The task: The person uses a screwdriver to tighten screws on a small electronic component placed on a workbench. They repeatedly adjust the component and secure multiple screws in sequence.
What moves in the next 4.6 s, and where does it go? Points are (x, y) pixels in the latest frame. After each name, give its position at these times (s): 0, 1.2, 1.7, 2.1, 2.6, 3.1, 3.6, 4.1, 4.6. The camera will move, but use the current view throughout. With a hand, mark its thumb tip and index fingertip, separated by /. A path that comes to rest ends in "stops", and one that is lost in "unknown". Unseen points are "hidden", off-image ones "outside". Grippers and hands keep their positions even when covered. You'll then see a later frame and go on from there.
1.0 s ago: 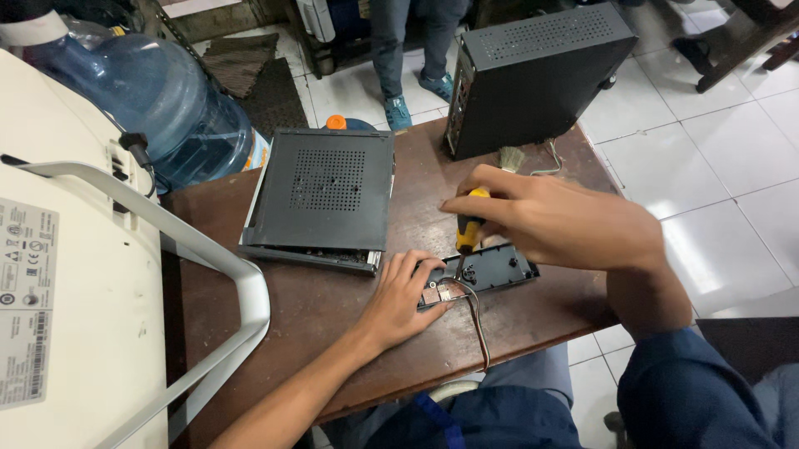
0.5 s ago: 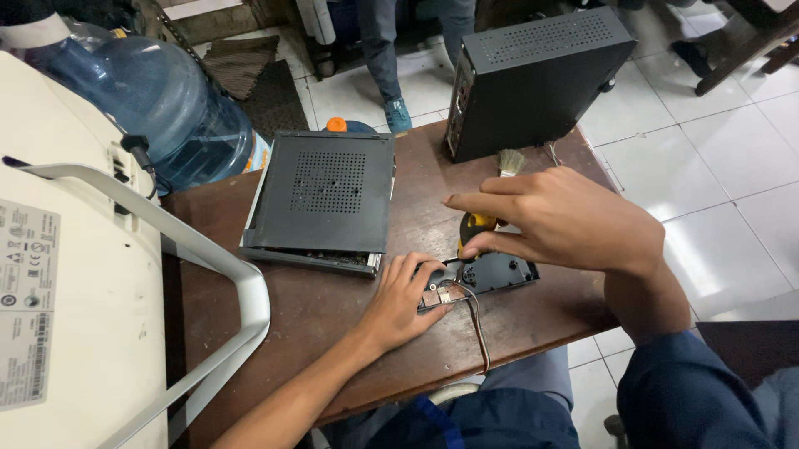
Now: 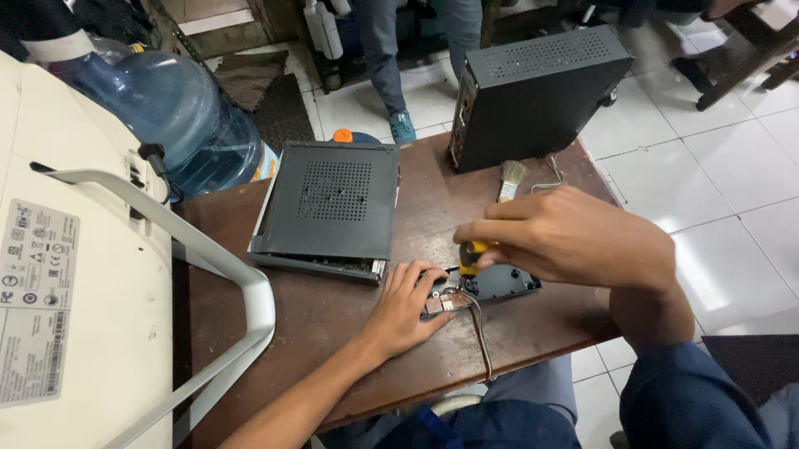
yellow and black screwdriver: (469, 259) (475, 258) (474, 253) (476, 255) (474, 248) (480, 249) (481, 260) (484, 259) (525, 248)
right hand: (484, 255)/(462, 235) (499, 253)/(503, 240) (476, 260)/(488, 237) (503, 254)/(483, 233) (489, 254)/(494, 229) (483, 263)/(499, 230) (477, 281)/(507, 243) (479, 281)/(511, 242) (546, 272)/(545, 220)

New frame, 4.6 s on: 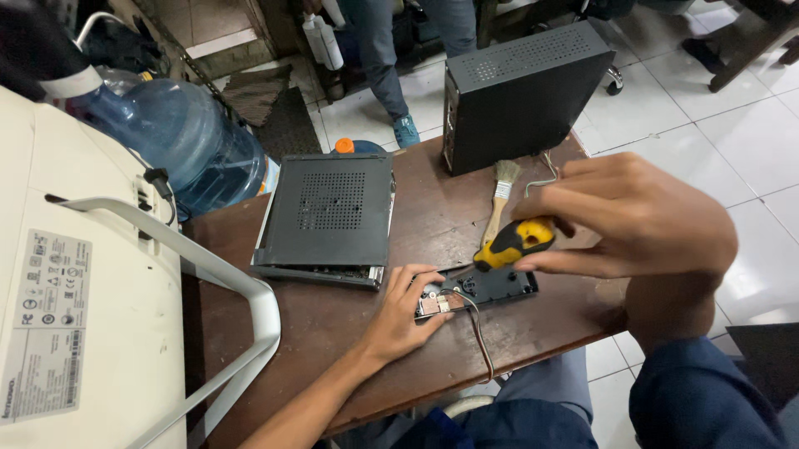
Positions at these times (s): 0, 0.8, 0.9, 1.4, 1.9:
yellow and black screwdriver: (502, 248) (692, 256) (681, 266) (599, 281) (609, 270)
black plastic panel with circuit board and cable: (476, 288) (479, 288) (483, 286) (481, 289) (489, 311)
left hand: (452, 314)/(443, 280) (450, 317)/(442, 291) (453, 317)/(445, 291) (453, 318)/(452, 291) (465, 338)/(463, 310)
right hand: (523, 270)/(519, 220) outside/(755, 176) (786, 293)/(703, 212) (606, 277)/(580, 278) (576, 274)/(592, 260)

